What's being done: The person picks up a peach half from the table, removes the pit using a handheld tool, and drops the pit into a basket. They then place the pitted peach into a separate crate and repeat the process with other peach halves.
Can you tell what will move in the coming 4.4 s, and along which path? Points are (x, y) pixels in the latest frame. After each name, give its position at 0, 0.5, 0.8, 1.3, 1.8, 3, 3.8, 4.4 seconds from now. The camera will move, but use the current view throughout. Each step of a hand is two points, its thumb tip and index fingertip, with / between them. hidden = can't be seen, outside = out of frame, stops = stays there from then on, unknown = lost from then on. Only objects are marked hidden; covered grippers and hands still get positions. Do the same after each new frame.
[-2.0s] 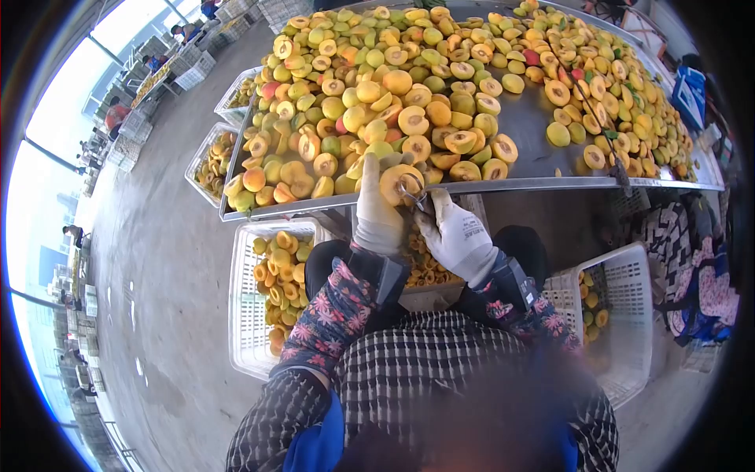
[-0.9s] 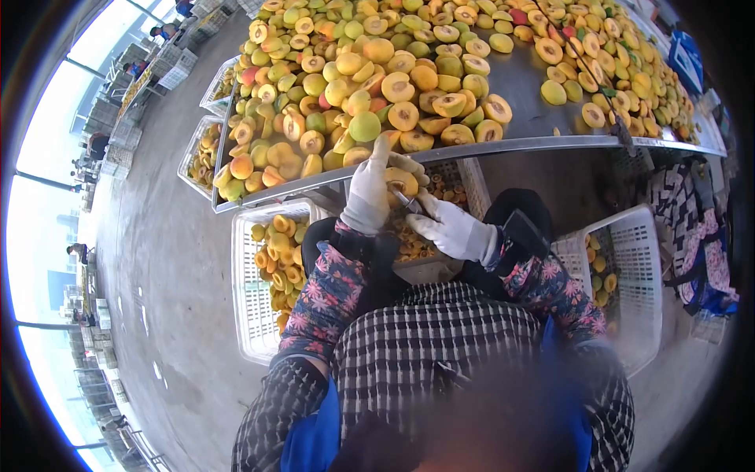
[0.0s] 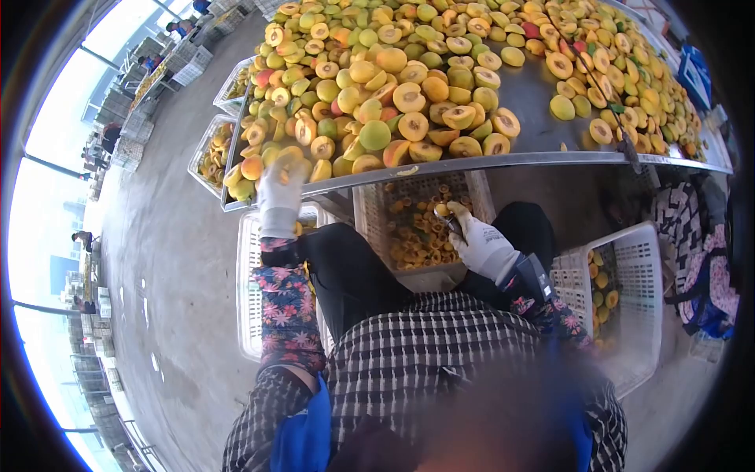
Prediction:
metal pitting tool: (449, 221) (446, 225) (445, 222) (453, 216) (415, 172) (421, 201) (436, 209) (440, 213)
yellow peach half: (413, 126) (413, 126) (413, 126) (409, 104) (386, 156) (403, 185) hidden hidden
green peach half: (374, 135) (374, 135) (374, 135) (374, 135) (374, 135) (374, 135) (374, 135) (370, 120)
left hand: (300, 167)/(292, 158) (406, 154)/(397, 139) (409, 156)/(396, 152) (417, 137)/(407, 120) (363, 136)/(383, 122) (362, 153)/(414, 162) (356, 152)/(364, 159) (383, 132)/(367, 112)
right hand: (455, 234)/(454, 205) (452, 239)/(452, 214) (451, 240)/(452, 214) (454, 236)/(457, 209) (422, 194)/(422, 158) (422, 222)/(427, 206) (439, 227)/(438, 228) (445, 245)/(443, 236)

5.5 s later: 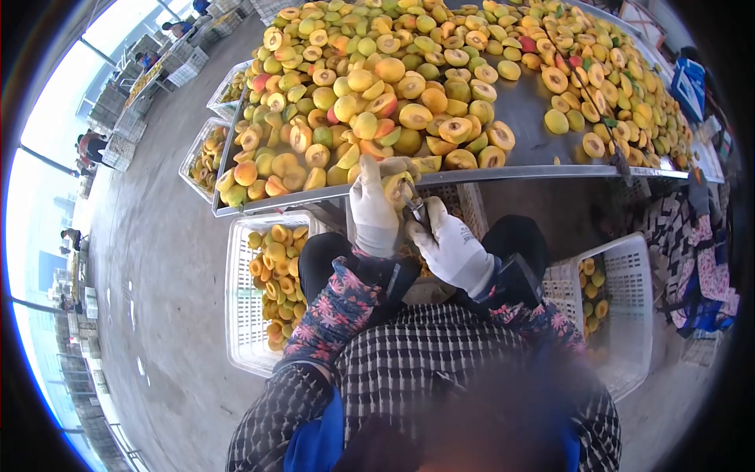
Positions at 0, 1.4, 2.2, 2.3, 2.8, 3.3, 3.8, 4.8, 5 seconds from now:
metal pitting tool: (416, 205) (428, 220) (428, 224) (426, 225) (449, 226) (434, 222) (433, 178) (434, 213) (432, 220)
green peach half: (398, 189) (417, 202) (422, 204) (422, 204) hidden hidden hidden hidden hidden
yellow-green peach half: hidden hidden hidden hidden hidden (341, 149) (405, 199) (415, 195) (416, 201)
left hand: (361, 157)/(400, 163) (417, 163)/(432, 191) (418, 165)/(432, 185) (418, 164)/(433, 184) (313, 165)/(302, 159) (341, 146)/(334, 141) (375, 171)/(401, 158) (378, 169)/(406, 169) (380, 170)/(409, 174)
right hand: (413, 232)/(422, 215) (428, 232)/(430, 238) (426, 236)/(427, 243) (427, 234)/(427, 242) (451, 249)/(454, 218) (437, 245)/(439, 222) (426, 197)/(423, 181) (424, 226)/(441, 215) (424, 232)/(439, 222)

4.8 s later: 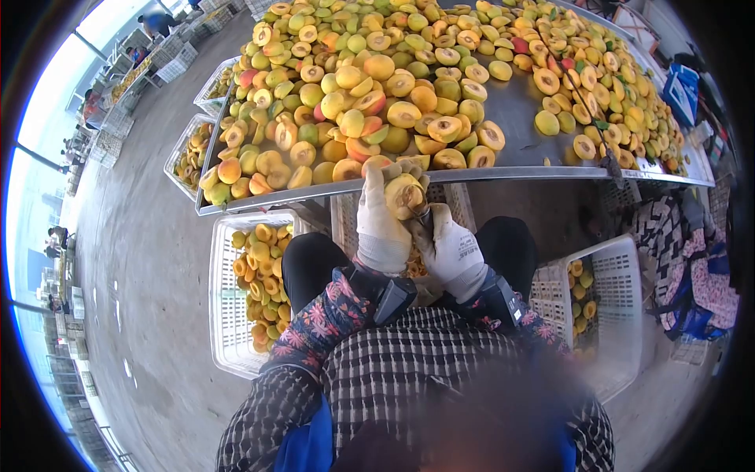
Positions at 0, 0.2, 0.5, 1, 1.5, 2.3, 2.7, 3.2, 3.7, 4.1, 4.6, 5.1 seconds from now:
metal pitting tool: (422, 214) (420, 221) (418, 226) (417, 224) (460, 225) (433, 222) (427, 228) (414, 208) (403, 200) (406, 211) (407, 208) (398, 227)
yellow-green peach half: (403, 195) (404, 200) (404, 205) (415, 205) (461, 201) (385, 192) hidden hidden hidden hidden hidden hidden
yellow peach half: hidden hidden hidden hidden hidden hidden (345, 169) (349, 163) (385, 191) (389, 204) (395, 185) (391, 210)
left hand: (365, 167)/(394, 168) (367, 168)/(396, 173) (379, 168)/(405, 181) (407, 167)/(422, 186) (461, 171)/(470, 189) (365, 155)/(383, 163) (338, 167)/(325, 157) (343, 153)/(351, 139) (352, 158)/(388, 161) (361, 163)/(394, 178) (374, 177)/(391, 164) (369, 160)/(406, 190)
right hand: (412, 227)/(429, 216) (412, 233)/(428, 223) (413, 241)/(421, 225) (418, 237)/(407, 238) (421, 238)/(412, 237) (444, 229)/(428, 243) (431, 248)/(429, 251) (419, 244)/(418, 227) (407, 222)/(415, 200) (415, 236)/(422, 218) (407, 223)/(409, 220) (403, 236)/(394, 247)

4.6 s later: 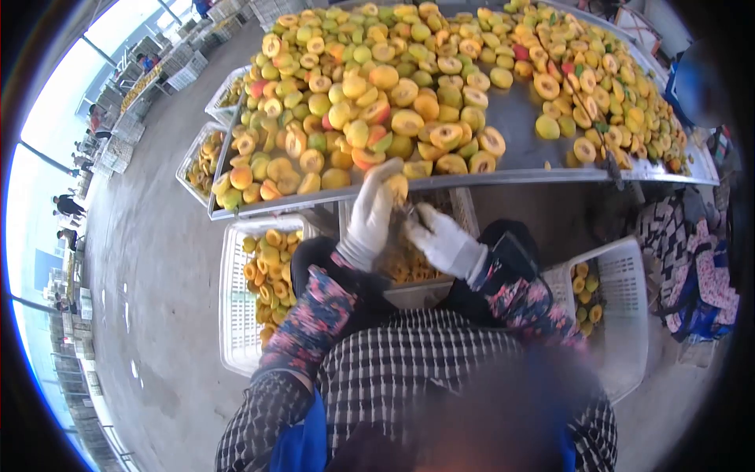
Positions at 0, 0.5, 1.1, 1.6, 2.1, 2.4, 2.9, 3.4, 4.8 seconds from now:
metal pitting tool: (409, 211) (400, 228) (407, 242) (425, 241) (429, 239) (411, 196) (411, 187) (410, 192) hidden
yellow peach half: (396, 189) (393, 213) (399, 214) hidden hidden hidden hidden hidden hidden
orange-yellow peach half: (379, 174) (379, 174) (379, 174) (379, 174) (372, 160) (379, 175) (383, 193) (363, 195) (366, 197)
left hand: (376, 182)/(394, 170) (372, 166)/(407, 194) (380, 176)/(401, 188) (304, 173)/(297, 174) (381, 153)/(365, 153) (354, 164)/(382, 154) (371, 179)/(391, 173) (346, 173)/(365, 171) (365, 184)/(369, 181)
right hand: (408, 225)/(411, 223) (405, 237)/(396, 248) (423, 236)/(415, 258) (429, 258)/(432, 241) (431, 258)/(426, 246) (415, 225)/(413, 204) (400, 202)/(409, 185) (400, 220)/(399, 195) (392, 237)/(389, 226)

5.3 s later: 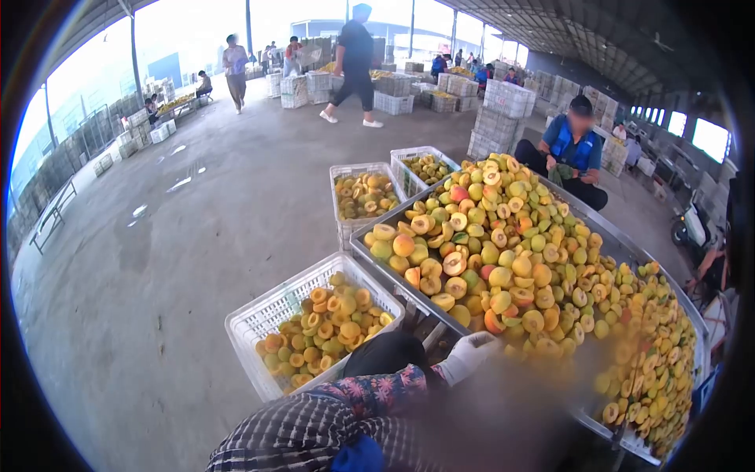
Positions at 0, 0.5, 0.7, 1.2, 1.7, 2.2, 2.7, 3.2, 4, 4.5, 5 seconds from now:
metal pitting tool: hidden hidden hidden hidden hidden (488, 390) (489, 390) (488, 390) (486, 396) (480, 397) (468, 402)
orange-yellow peach half: (489, 356) (492, 362) (495, 366) (500, 371) (500, 377) (498, 377) (502, 378) (499, 376) (402, 285) (325, 296) hidden
left hand: (498, 345)/(501, 345) (496, 360)/(502, 353) (497, 363)/(504, 360) (502, 366)/(512, 363) (500, 372)/(511, 367) (499, 371)/(510, 364) (501, 370)/(512, 364) (496, 361)/(505, 357) (403, 278)/(404, 267) (332, 303)/(327, 289) (369, 338)/(372, 325)
right hand: (477, 379)/(478, 377) (487, 383)/(475, 391) (489, 386)/(475, 397) (495, 390)/(478, 401) (491, 394)/(478, 400) (491, 395)/(476, 401) (492, 395)/(473, 404) (490, 396)/(478, 396) (477, 408)/(490, 397) (472, 408)/(484, 391) (463, 409)/(475, 392)

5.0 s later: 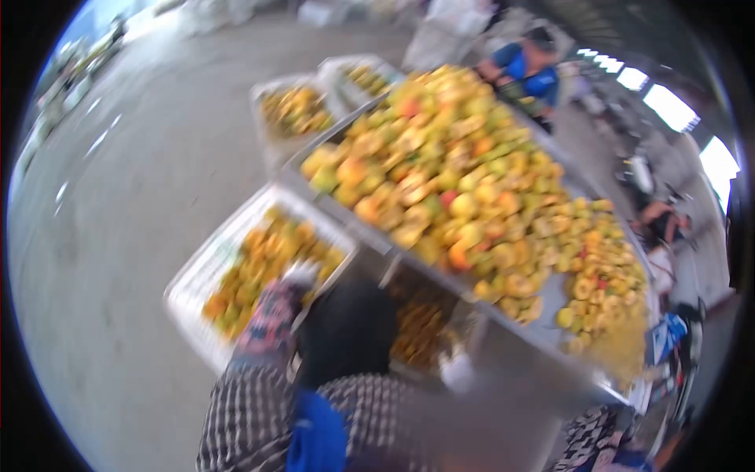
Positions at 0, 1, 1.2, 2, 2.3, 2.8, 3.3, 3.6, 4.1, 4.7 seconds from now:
metal pitting tool: (446, 346) (451, 343) (463, 342) (481, 306) (478, 318) (487, 332) (477, 341) (478, 344) (511, 293) (486, 308)
yellow peach half: hidden (477, 235) (475, 224) (491, 289) (487, 299) hidden hidden hidden hidden hidden
red-blushed orange peach half: (460, 256) (460, 256) (460, 256) (460, 256) (460, 256) (460, 256) (458, 249) (454, 251) (485, 271) (474, 283)
left hand: (321, 279)/(321, 263) (481, 248)/(486, 222) (482, 225)/(484, 210) (492, 259)/(502, 273) (497, 270)/(498, 288) (499, 286)/(494, 287) (475, 261)/(457, 244) (464, 262)/(457, 236) (496, 244)/(505, 250) (491, 259)/(492, 267)
right hand: (442, 354)/(451, 334) (448, 355)/(455, 344) (459, 356)/(462, 343) (476, 326)/(490, 310) (472, 333)/(480, 313) (486, 350)/(481, 341) (474, 357)/(477, 350) (473, 358)/(476, 352) (505, 314)/(516, 303) (481, 325)/(492, 312)

